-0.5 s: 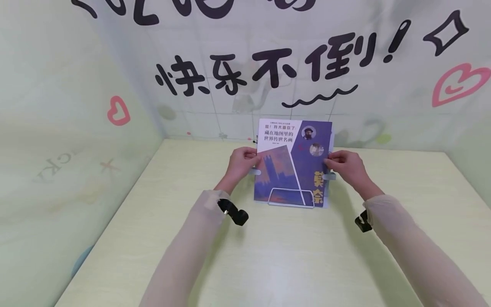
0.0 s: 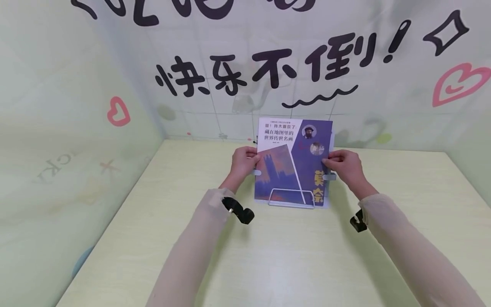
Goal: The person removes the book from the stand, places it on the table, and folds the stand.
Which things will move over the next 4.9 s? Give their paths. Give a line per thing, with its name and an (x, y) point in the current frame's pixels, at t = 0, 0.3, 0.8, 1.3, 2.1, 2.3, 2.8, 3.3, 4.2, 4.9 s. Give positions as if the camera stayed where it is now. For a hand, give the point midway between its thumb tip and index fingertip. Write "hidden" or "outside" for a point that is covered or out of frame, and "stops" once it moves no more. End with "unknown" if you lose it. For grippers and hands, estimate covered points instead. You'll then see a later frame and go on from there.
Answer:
purple and white art book: (293, 161) (295, 153) (299, 143) (311, 125) (375, 163) (385, 180) (399, 214) (404, 232) (390, 235) (390, 235)
left hand: (253, 154) (254, 149) (255, 140) (262, 126) (318, 157) (329, 171) (344, 202) (347, 216) (340, 208) (275, 171)
right hand: (319, 158) (322, 151) (325, 141) (343, 124) (407, 156) (412, 173) (421, 207) (422, 225) (420, 206) (341, 170)

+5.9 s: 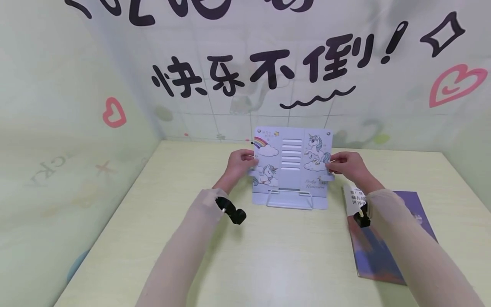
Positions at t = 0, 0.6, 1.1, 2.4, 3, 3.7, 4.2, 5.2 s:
lavender unicorn folding book stand: (291, 167) (289, 168) (286, 173) (285, 176) (284, 176) (276, 179) (275, 184) (279, 191)
left hand: (250, 157) (248, 162) (248, 174) (251, 181) (251, 180) (252, 189) (262, 203) (263, 206)
right hand: (321, 163) (317, 159) (311, 155) (292, 198) (291, 200) (290, 196) (291, 192) (298, 194)

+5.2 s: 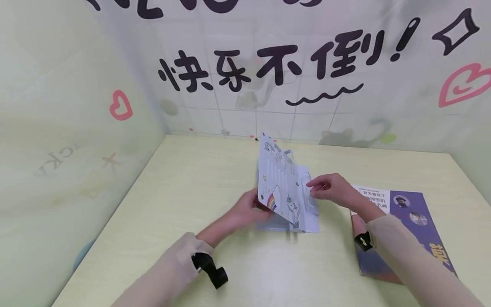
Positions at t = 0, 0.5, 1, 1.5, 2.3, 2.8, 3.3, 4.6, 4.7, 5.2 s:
lavender unicorn folding book stand: (284, 188) (283, 185) (286, 186) (297, 188) (303, 188) (301, 188) (300, 189) stops
left hand: (267, 203) (254, 157) (269, 152) (296, 146) (288, 149) (259, 186) (266, 196) (273, 203) (274, 202) (291, 156)
right hand: (302, 192) (273, 202) (279, 202) (299, 198) (311, 200) (310, 200) (311, 200) (308, 200) (308, 199) (300, 199)

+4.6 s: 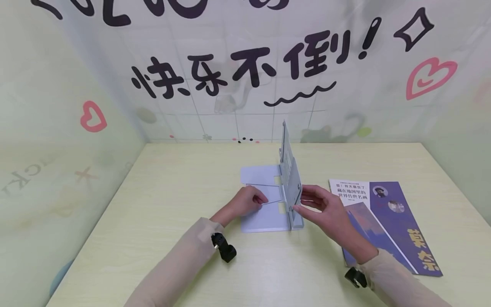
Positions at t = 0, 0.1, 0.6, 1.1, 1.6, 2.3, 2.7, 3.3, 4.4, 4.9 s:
lavender unicorn folding book stand: (282, 188) (281, 187) (277, 187) (266, 184) (259, 189) (258, 196) stops
left hand: (257, 204) (258, 203) (269, 156) (242, 163) (217, 184) (213, 201) stops
right hand: (289, 198) (289, 198) (281, 199) (256, 204) (236, 215) (230, 225) (231, 226) (279, 203) (291, 208) (286, 210)

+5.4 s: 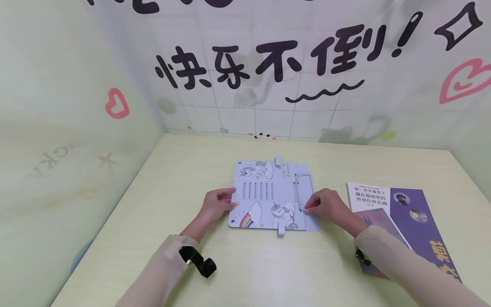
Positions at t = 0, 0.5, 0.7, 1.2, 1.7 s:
left hand: (229, 197) (225, 190) (227, 172) (263, 156) (270, 158)
right hand: (299, 210) (300, 210) (295, 218) (279, 238) (277, 237)

